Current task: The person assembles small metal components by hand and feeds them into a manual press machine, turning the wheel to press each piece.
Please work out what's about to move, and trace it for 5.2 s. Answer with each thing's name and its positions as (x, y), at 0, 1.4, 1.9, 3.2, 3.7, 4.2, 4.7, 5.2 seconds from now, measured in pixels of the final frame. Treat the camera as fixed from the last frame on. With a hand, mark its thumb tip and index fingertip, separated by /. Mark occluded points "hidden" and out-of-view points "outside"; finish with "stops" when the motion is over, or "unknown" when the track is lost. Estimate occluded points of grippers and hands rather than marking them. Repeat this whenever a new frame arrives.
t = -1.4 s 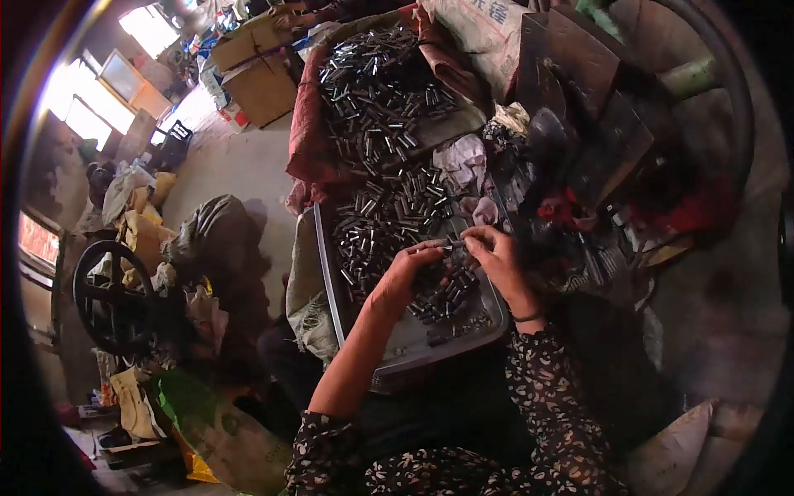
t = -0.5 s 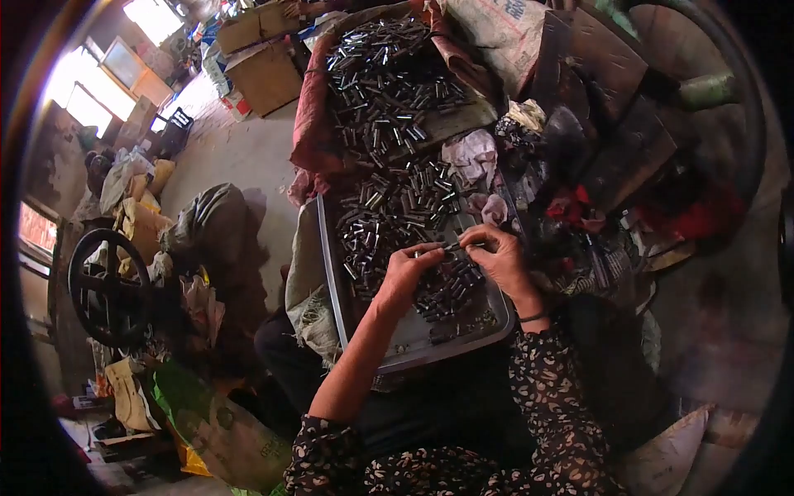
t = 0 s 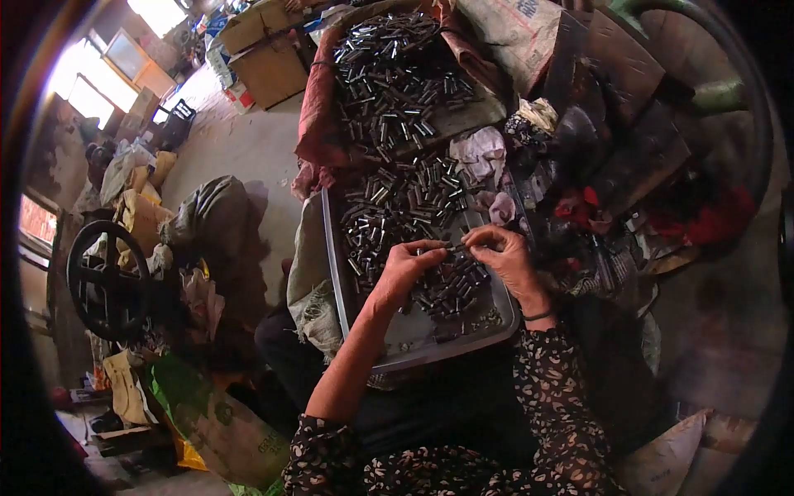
small metal tube assembly: (455, 248) (454, 254) (451, 257) (495, 253) (520, 205) (523, 188) hidden hidden
left hand: (442, 252)/(444, 247) (443, 259)/(443, 252) (441, 259)/(443, 257) (489, 259)/(490, 261) (520, 206)/(521, 215) (525, 188)/(521, 195) (535, 183)/(529, 188) (421, 195)/(438, 198)
right hand: (474, 248)/(470, 244) (468, 250)/(460, 250) (462, 251)/(456, 250) (672, 257)/(689, 241) (731, 186)/(747, 191) (746, 138)/(752, 144) (738, 181)/(758, 186) (495, 236)/(494, 224)

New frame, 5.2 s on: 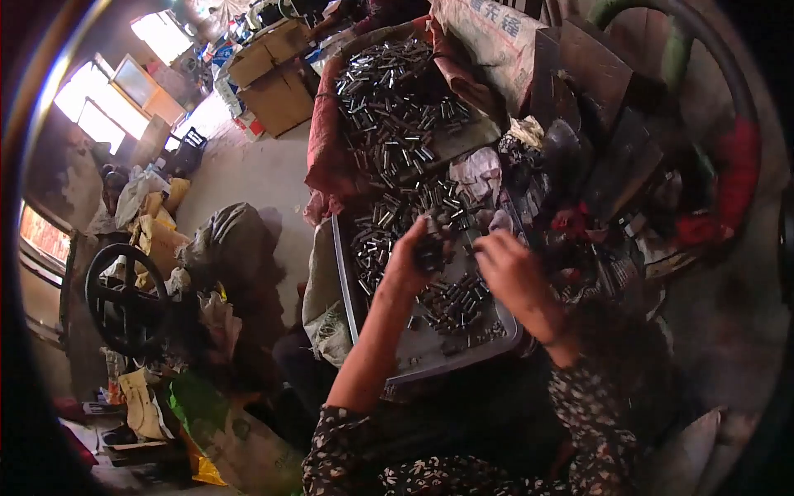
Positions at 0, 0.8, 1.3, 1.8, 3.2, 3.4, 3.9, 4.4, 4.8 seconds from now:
small metal tube assembly: hidden (486, 234) (470, 251) (455, 265) (457, 274) (458, 275) (497, 272) (513, 224) (521, 206)
left hand: (422, 218)/(437, 220) (440, 254)/(434, 253) (446, 263)/(443, 261) (443, 269)/(445, 266) (450, 279)/(451, 276) (452, 277)/(454, 277) (488, 274)/(487, 277) (511, 223)/(513, 229) (512, 205)/(514, 215)
right hand: (489, 252)/(487, 241) (494, 236)/(493, 230) (483, 249)/(479, 247) (466, 262)/(462, 251) (462, 264)/(460, 267) (462, 265)/(459, 267) (620, 264)/(630, 249) (718, 185)/(741, 187) (728, 162)/(739, 163)

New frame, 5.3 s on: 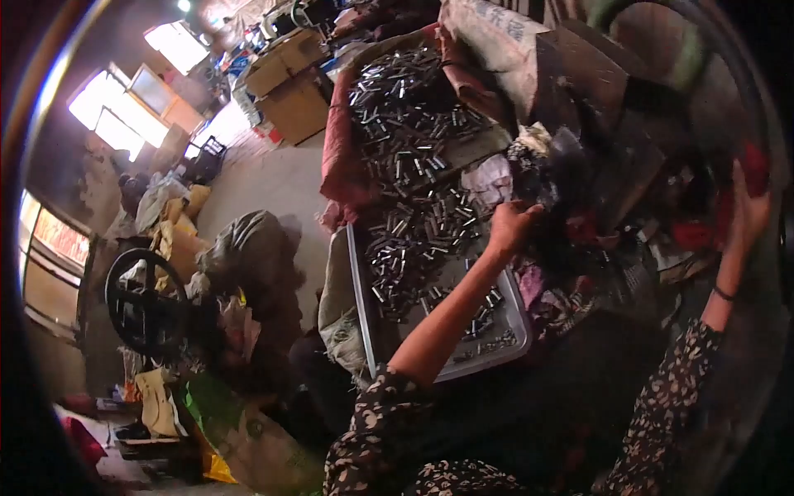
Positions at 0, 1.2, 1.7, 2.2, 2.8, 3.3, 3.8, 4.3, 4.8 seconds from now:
handful of small metal tubes: hidden (395, 293) (395, 309) (398, 304) (433, 262) (437, 271) (441, 280) (445, 289) (447, 292)
small metal tube assembly: hidden hidden hidden hidden (485, 258) (487, 261) (484, 263) (472, 268) (472, 271)
left hand: (538, 207)/(535, 211) (382, 271)/(394, 265) (386, 288)/(397, 287) (386, 283)/(397, 280) (449, 259)/(454, 257) (460, 263)/(453, 262) (471, 271)/(469, 264) (459, 275)/(463, 269) (461, 277)/(463, 271)
right hand: (741, 164)/(745, 154) (450, 298)/(448, 295) (464, 312)/(466, 296) (464, 291)/(463, 286) (492, 263)/(492, 255) (495, 258)/(493, 253) (496, 260)/(494, 255) (488, 258)/(485, 260) (482, 260)/(481, 262)

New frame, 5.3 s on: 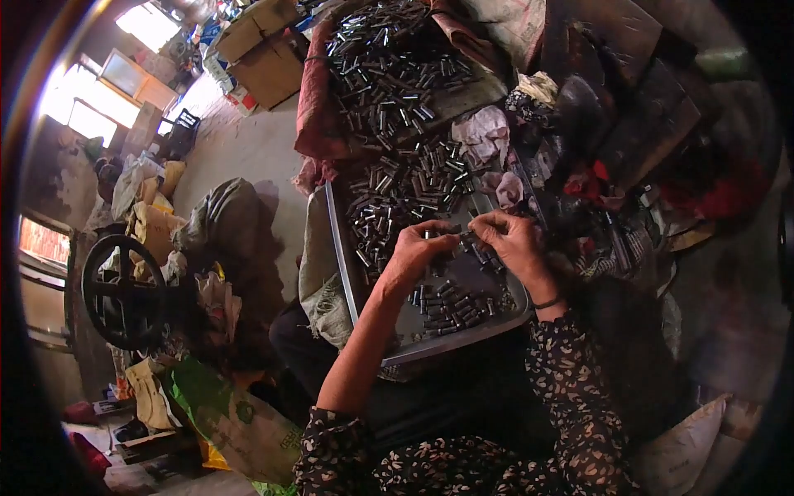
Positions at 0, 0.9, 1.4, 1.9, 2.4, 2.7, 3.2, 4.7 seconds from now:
handful of small metal tubes: (439, 257) (459, 260) hidden hidden hidden hidden (423, 240) (323, 276)
small metal tube assembly: (464, 234) (492, 241) (528, 187) (537, 169) hidden hidden hidden hidden
left hand: (456, 238)/(454, 233) (482, 243)/(480, 246) (522, 186)/(521, 199) (528, 168)/(530, 176) (543, 162)/(535, 165) (539, 163)/(531, 166) (407, 206)/(430, 207) (310, 254)/(320, 253)
right hand: (475, 224)/(474, 225) (654, 235)/(666, 216) (747, 155)/(765, 165) unknown

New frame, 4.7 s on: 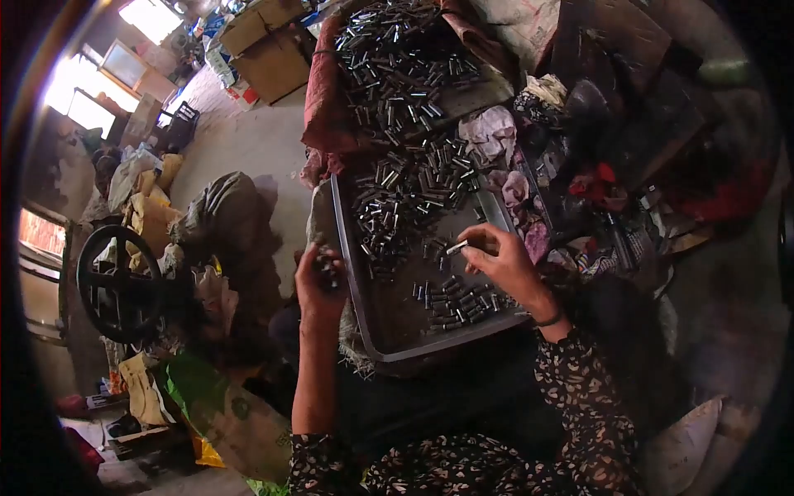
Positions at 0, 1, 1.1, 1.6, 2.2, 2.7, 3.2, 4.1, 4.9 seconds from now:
handful of small metal tubes: (328, 269) (395, 271) (398, 273) (431, 255) hidden hidden hidden hidden hidden
small metal tube assembly: (457, 247) hidden hidden (495, 222) (510, 204) (497, 215) (484, 230) (482, 234) (483, 238)
left hand: (315, 247)/(325, 246) (373, 245)/(399, 245) (375, 245)/(398, 249) (435, 240)/(441, 235) (454, 221)/(451, 217) (471, 245)/(468, 240) (474, 242)/(476, 234) (472, 242)/(474, 233) (475, 244)/(477, 243)
right hand: (464, 255)/(460, 243) (455, 225)/(455, 220) (457, 228)/(458, 224) (500, 219)/(495, 211) (511, 208)/(507, 200) (501, 222)/(498, 207) (498, 226)/(495, 216) (494, 222)/(492, 226) (488, 225)/(488, 229)

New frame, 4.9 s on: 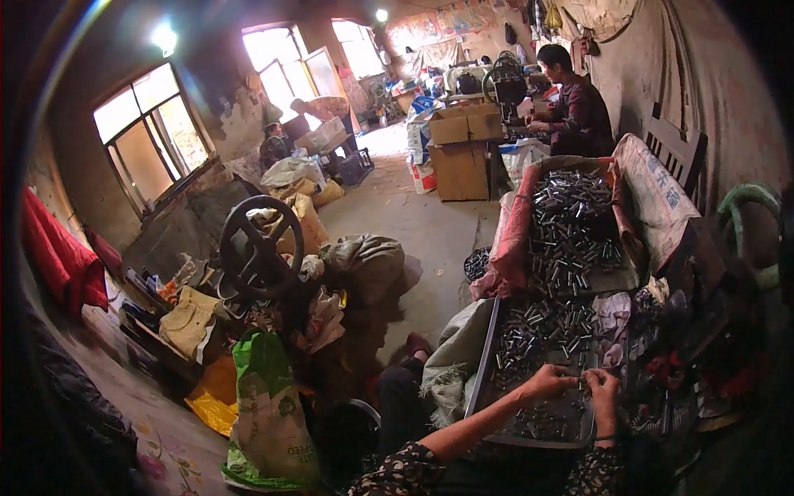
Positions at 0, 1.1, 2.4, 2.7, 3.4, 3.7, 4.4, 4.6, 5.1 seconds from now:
handful of small metal tubes: hidden hidden hidden hidden (555, 352) (531, 356) (569, 377) (563, 376) hidden
small metal tube assembly: hidden hidden hidden hidden hidden hidden (586, 368) (596, 364) (606, 360)

